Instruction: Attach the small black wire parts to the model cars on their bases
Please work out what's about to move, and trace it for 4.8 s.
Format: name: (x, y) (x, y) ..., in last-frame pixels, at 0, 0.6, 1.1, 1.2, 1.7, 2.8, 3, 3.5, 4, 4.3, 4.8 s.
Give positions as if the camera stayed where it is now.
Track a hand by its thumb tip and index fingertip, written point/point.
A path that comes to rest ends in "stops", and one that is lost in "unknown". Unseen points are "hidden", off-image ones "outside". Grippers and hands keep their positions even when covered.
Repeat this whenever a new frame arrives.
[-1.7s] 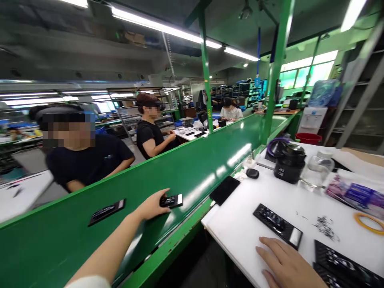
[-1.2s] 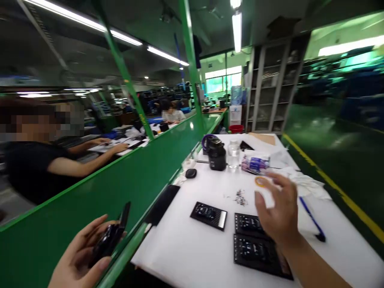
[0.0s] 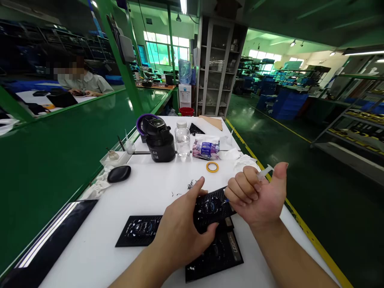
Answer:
black model car on base: (211, 207) (212, 209) (214, 207) (215, 207) (215, 206) outside outside stops
clear glue syringe: (259, 176) (254, 180) (254, 179) (255, 179) (245, 184) (243, 170) (242, 166) (244, 158) (235, 167) (234, 172) (234, 172)
small black wire part: hidden hidden hidden hidden hidden hidden hidden (178, 196) (180, 195) (180, 193) (180, 206)
left hand: (208, 222)/(204, 179) (208, 219)/(204, 177) (209, 218)/(203, 178) (209, 218)/(203, 178) (206, 216)/(204, 178) outside/(155, 249) (133, 239)/(151, 213) (136, 236)/(150, 202) (176, 198)/(177, 195) (183, 195)/(180, 198) (180, 202)/(174, 199)
right hand: (283, 158)/(259, 192) (263, 165)/(255, 194) (263, 164)/(254, 193) (265, 163)/(254, 193) (255, 173)/(240, 202) (238, 163)/(248, 154) (233, 168)/(242, 154) (241, 156)/(238, 153) (228, 170)/(233, 162) (231, 173)/(229, 166) (194, 211)/(188, 212)

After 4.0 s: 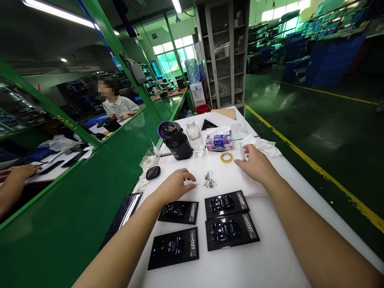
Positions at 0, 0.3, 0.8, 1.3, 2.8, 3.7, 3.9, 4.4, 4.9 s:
black model car on base: (173, 248) (173, 248) (173, 248) (173, 248) (173, 248) (173, 248) (173, 248) (163, 257) (161, 259)
small black wire part: (197, 185) (198, 183) (191, 191) (190, 194) (189, 212) (188, 222) (167, 230) (167, 255) (166, 257)
left hand: (193, 187)/(195, 185) (200, 184)/(198, 187) (187, 188)/(186, 186) (192, 197)/(190, 191) (187, 209)/(186, 223) (180, 223)/(185, 226) (160, 238)/(165, 236) (161, 261)/(166, 259) (159, 261)/(164, 262)
right hand: (238, 158)/(243, 149) (233, 160)/(230, 154) (199, 194)/(196, 195) (191, 201)/(191, 203) (194, 216)/(195, 221) (188, 222)/(188, 227) (187, 238)/(188, 235) (180, 279)/(178, 259) (178, 280)/(166, 257)

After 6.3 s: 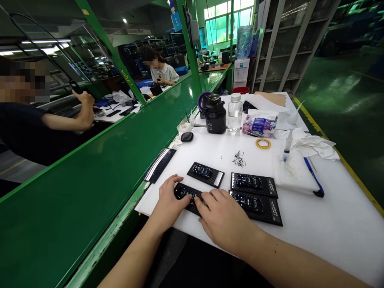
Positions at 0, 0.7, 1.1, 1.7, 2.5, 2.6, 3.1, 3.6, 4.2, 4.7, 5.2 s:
clear glue syringe: (288, 145) (288, 145) (288, 145) (288, 145) (288, 145) (288, 145) (288, 145) (288, 145) (288, 143) (288, 142) (295, 137)
left hand: (187, 194)/(182, 180) (182, 201)/(187, 198) (183, 205)/(192, 200) (182, 191)/(182, 186) (187, 194)/(188, 187) (187, 194)/(188, 187) (188, 194)/(188, 187) (175, 187)/(177, 179) unknown
right hand: (201, 217)/(194, 199) (202, 216)/(193, 199) (202, 216)/(194, 201) (204, 215)/(194, 200) (203, 216)/(194, 199) (203, 216)/(194, 199) (203, 217)/(194, 200) (203, 217)/(193, 199) (266, 148)/(260, 140) (283, 141)/(289, 131) (291, 133)/(293, 126)

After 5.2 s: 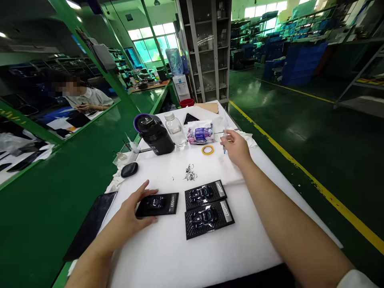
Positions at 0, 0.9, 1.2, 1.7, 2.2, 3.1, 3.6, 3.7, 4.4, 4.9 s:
black model car on base: (157, 204) (207, 185) (203, 186) (200, 187) (157, 191) (163, 207) stops
clear glue syringe: (225, 142) (247, 147) (239, 153) (236, 154) (228, 150) (231, 147) stops
small black wire part: hidden hidden hidden hidden hidden (174, 179) (181, 178) (180, 179) (180, 185) (181, 186)
left hand: (155, 213)/(149, 182) (208, 195)/(200, 168) (206, 197)/(198, 170) (205, 198)/(197, 170) (159, 198)/(153, 176) (175, 180)/(174, 184) (177, 178)/(182, 178) (176, 179)/(181, 179) (177, 186)/(181, 184) (179, 187)/(179, 190)
right hand: (221, 139)/(222, 133) (259, 121)/(243, 160) (246, 128)/(237, 166) (246, 128)/(235, 167) (221, 135)/(225, 143) (188, 178)/(186, 179) (186, 183)/(182, 180) (186, 181)/(183, 181) (183, 186)/(181, 190) (184, 186)/(183, 191)

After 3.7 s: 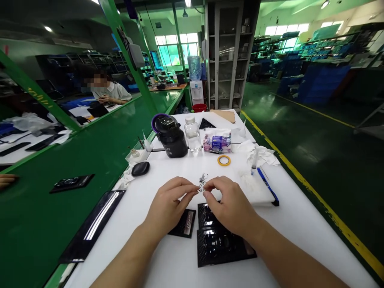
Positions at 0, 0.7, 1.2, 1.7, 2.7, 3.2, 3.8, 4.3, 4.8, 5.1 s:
black model car on base: (183, 223) (183, 223) (183, 223) (183, 223) (183, 223) (169, 220) (152, 263) (152, 262) stops
small black wire part: (200, 190) (202, 199) (203, 200) (201, 201) (201, 200) (151, 201) (149, 264) (153, 261) hidden hidden
left hand: (196, 189)/(201, 190) (198, 198)/(204, 197) (199, 199)/(199, 204) (198, 197)/(196, 209) (194, 198)/(201, 200) (141, 200)/(141, 202) (144, 266)/(150, 266) (146, 266)/(153, 264) (147, 257)/(145, 231) (148, 255)/(146, 231)
right hand: (206, 193)/(203, 193) (205, 200)/(203, 204) (206, 200)/(205, 206) (206, 203)/(206, 210) (201, 198)/(202, 204) (186, 234)/(184, 215) outside/(162, 260) outside/(157, 262) (169, 286)/(156, 260) (170, 284)/(155, 260)

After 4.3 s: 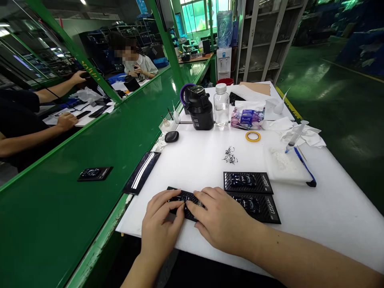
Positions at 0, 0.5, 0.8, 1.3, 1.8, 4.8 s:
clear glue syringe: (295, 137) (295, 137) (295, 137) (295, 137) (295, 137) (303, 128)
left hand: (179, 204)/(185, 204) (179, 199)/(177, 181) (180, 198)/(178, 182) (181, 198)/(177, 181) (178, 196)/(174, 180) unknown
right hand: (195, 223)/(187, 204) (197, 221)/(186, 202) (197, 220)/(186, 202) (196, 224)/(188, 203) (198, 222)/(186, 204) (301, 116)/(300, 110)

